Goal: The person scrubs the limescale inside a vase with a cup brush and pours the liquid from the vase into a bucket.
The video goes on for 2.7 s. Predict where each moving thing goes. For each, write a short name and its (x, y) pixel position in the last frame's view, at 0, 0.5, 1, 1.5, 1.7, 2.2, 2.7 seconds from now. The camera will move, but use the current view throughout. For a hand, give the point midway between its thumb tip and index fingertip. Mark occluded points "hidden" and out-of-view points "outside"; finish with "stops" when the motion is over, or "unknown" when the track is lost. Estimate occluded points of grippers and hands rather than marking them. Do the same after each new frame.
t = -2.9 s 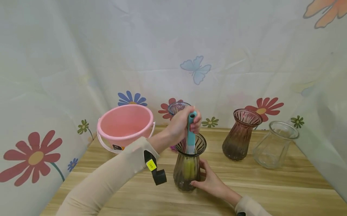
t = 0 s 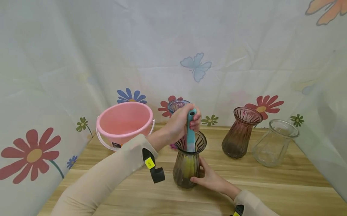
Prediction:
teal-handled yellow sponge cup brush: (190, 148) (190, 138) (191, 155) (191, 154) (191, 147) (189, 129) (189, 119)
left hand: (197, 113) (196, 103) (198, 122) (198, 121) (197, 111) (197, 88) (194, 72)

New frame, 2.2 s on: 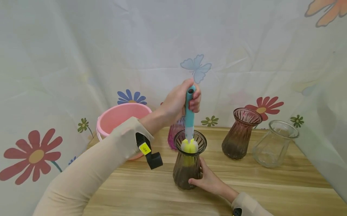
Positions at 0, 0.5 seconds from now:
teal-handled yellow sponge cup brush: (189, 130) (189, 120)
left hand: (196, 90) (193, 74)

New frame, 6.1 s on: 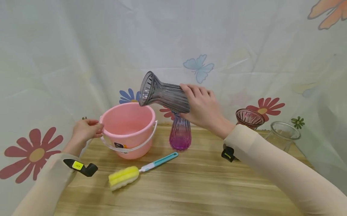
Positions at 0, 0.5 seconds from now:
smoky gray ribbed glass vase: (169, 97) (161, 95)
right hand: (183, 102) (167, 94)

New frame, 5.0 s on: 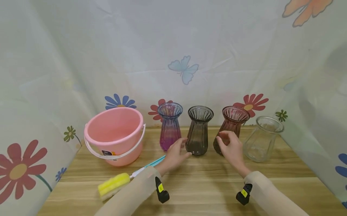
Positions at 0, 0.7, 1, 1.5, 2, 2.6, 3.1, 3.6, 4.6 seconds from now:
teal-handled yellow sponge cup brush: (133, 176) (133, 176) (133, 176) (133, 176) (133, 176) (133, 176) (133, 176) (133, 176) (122, 177)
red-brown ribbed glass vase: (229, 129) (229, 132) (229, 131) (226, 137) (213, 153) (188, 159) (180, 161) stops
left hand: (192, 144) (198, 161) (199, 162) (203, 159) (208, 153) (191, 157) (183, 159) (179, 160) (168, 157)
right hand: (220, 134) (232, 125) (231, 126) (227, 132) (213, 148) (188, 156) (180, 158) (183, 156) (187, 163)

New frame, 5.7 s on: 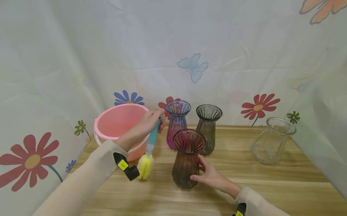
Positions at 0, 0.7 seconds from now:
teal-handled yellow sponge cup brush: (150, 150) (162, 95)
left hand: (167, 116) (161, 40)

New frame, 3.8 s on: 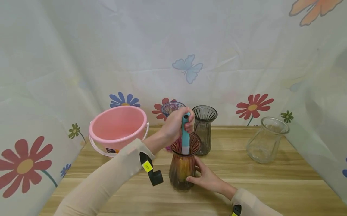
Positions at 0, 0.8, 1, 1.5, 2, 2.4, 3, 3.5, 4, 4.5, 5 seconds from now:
teal-handled yellow sponge cup brush: (185, 151) (185, 157) (185, 157) (183, 135) (183, 140) (187, 156) (186, 157) (186, 152) (183, 134) (183, 147) (184, 151)
left hand: (192, 115) (193, 122) (193, 122) (187, 96) (186, 104) (194, 123) (193, 124) (193, 116) (187, 95) (190, 115) (192, 119)

